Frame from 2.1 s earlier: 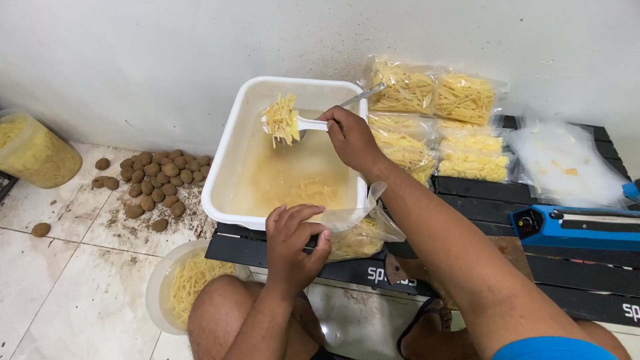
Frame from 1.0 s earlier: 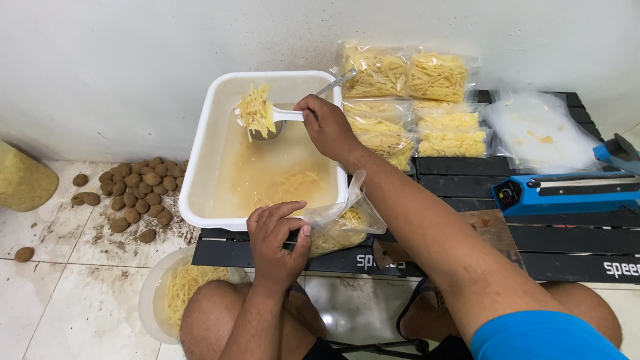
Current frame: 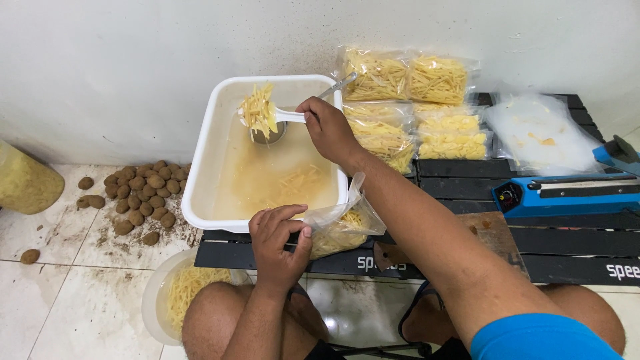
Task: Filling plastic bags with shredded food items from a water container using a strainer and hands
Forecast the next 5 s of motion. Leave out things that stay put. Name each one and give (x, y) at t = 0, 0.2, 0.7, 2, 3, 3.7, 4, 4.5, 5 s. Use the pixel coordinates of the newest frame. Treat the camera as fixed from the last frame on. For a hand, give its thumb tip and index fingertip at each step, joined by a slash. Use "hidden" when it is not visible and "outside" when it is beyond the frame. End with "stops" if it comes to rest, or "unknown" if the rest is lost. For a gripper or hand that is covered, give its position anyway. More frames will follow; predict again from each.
clear plastic bag partly filled with potato strips: (342, 228) (343, 228) (342, 229) (341, 229) (362, 245) (362, 245) (362, 245) (357, 236) (353, 238)
left hand: (308, 226)/(309, 231) (308, 226)/(309, 230) (308, 227)/(308, 231) (308, 227)/(309, 230) (306, 207)/(306, 191) (313, 203)/(303, 191) (380, 261)/(382, 230) (338, 255)/(337, 240) (337, 259)/(333, 235)

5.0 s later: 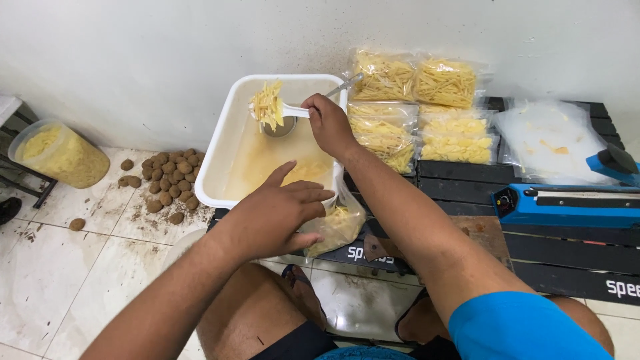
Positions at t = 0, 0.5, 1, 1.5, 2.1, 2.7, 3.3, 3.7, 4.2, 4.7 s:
white plastic spoon: (284, 110) (285, 110) (287, 109) (288, 109) (291, 109) (313, 120) (351, 182) (365, 189) (357, 208) (337, 209)
spoonful of yellow potato strips: (267, 105) (268, 105) (270, 105) (272, 103) (274, 104) (294, 115) (326, 178) (340, 186) (344, 215) hidden
left hand: (319, 237)/(320, 217) (300, 228)/(281, 191) (303, 232)/(290, 210) (270, 199)/(269, 195) (271, 201)/(269, 198) (310, 224)/(302, 211) (302, 221)/(305, 224) stops
right hand: (312, 111)/(304, 109) (313, 110)/(305, 108) (315, 110)/(306, 108) (316, 110)/(308, 109) (318, 109)/(309, 108) (348, 120)/(338, 118) (392, 183)/(379, 179) (413, 178)/(396, 180) (380, 201)/(377, 200) (347, 204)/(357, 198)

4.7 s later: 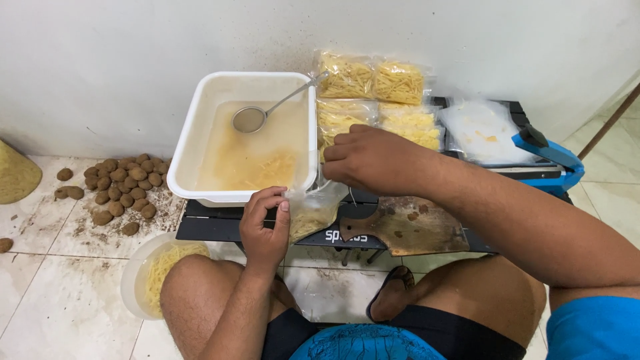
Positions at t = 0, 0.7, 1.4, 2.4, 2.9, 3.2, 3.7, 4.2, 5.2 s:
white plastic spoon: (320, 186) (326, 198) (319, 198) (332, 199) (319, 198) (317, 201) (328, 194) (316, 205) (332, 185)
clear plastic bag partly filled with potato strips: (312, 211) (312, 208) (312, 205) (329, 206) (318, 215) (317, 216) (317, 214) (313, 216) (311, 213)
left hand: (284, 200)/(288, 203) (287, 199)/(292, 201) (287, 200)/(292, 202) (310, 199)/(317, 201) (290, 199)/(296, 202) (292, 199)/(298, 202) (287, 199)/(293, 201) (299, 214)/(289, 196) (281, 215)/(284, 214)
right hand: (330, 180)/(338, 175) (352, 195)/(361, 201) (322, 167)/(325, 168) (329, 202)/(328, 195) (332, 199)/(330, 198) (331, 200)/(334, 205) (342, 189)/(351, 188) (320, 217)/(323, 214) (345, 161)/(335, 166)

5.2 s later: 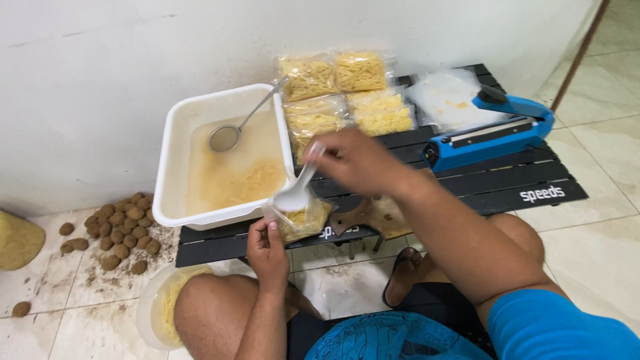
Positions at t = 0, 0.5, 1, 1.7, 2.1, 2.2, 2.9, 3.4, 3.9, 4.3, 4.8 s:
white plastic spoon: (300, 185) (252, 111) (221, 124) stops
clear plastic bag partly filled with potato strips: (301, 216) (303, 216) (300, 215) (298, 208) (294, 180) (301, 187) (333, 177) (330, 168) (299, 184) (295, 190) (302, 207)
left hand: (270, 224)/(273, 222) (276, 229)/(278, 223) (272, 221)/(279, 220) (276, 214)/(280, 214) (239, 202)/(249, 198) (239, 201)/(248, 198) (259, 189)/(274, 185) (296, 200)/(270, 156) (316, 236)/(293, 204) (309, 231)/(290, 210) (309, 230)/(297, 218)
right hand: (308, 160)/(300, 167) (260, 87)/(262, 95) (210, 100)/(209, 92) (312, 203)/(304, 179) (335, 166)/(339, 168) (347, 156)/(352, 163) (385, 135)/(392, 148) (352, 206)/(339, 179) (322, 220)/(316, 197) (318, 225)/(313, 207) (315, 209)/(309, 205)

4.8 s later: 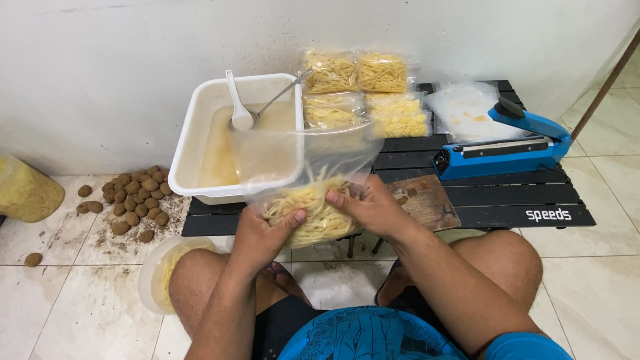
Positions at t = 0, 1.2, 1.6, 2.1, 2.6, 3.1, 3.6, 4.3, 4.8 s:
clear plastic bag partly filled with potato strips: (308, 190) (320, 160) (314, 174) (287, 202) (301, 176) (305, 190) (296, 186) (298, 185) (307, 177)
left hand: (312, 212)/(303, 201) (336, 217)/(321, 200) (327, 226)/(303, 205) (282, 230)/(270, 216) (263, 181)/(265, 173) (271, 166)/(275, 162) (263, 173)/(265, 173) (283, 170)/(283, 177) (264, 189)/(263, 172)
right hand: (321, 193)/(316, 190) (358, 192)/(326, 165) (357, 188)/(330, 165) (334, 211)/(301, 203) (346, 165)/(347, 161) (319, 149)/(308, 134) (300, 162)/(303, 162) (308, 176)/(312, 172) (310, 184)/(313, 176)

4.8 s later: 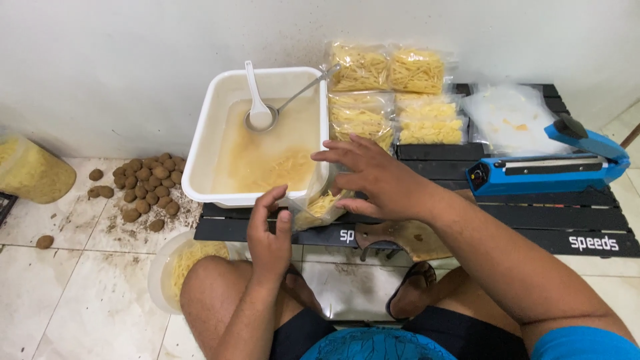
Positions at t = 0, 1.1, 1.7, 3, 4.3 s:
white plastic spoon: (257, 102) (257, 102) (264, 97) hidden (246, 172)
left hand: (284, 208)/(283, 186) (287, 206)/(292, 208) (292, 208)/(298, 209) (285, 203)/(293, 211) (285, 202)/(292, 207)
right hand: (335, 206)/(339, 197) (259, 80)/(252, 83) (271, 73)/(274, 77) (318, 119)/(317, 128) (261, 152)/(254, 158)

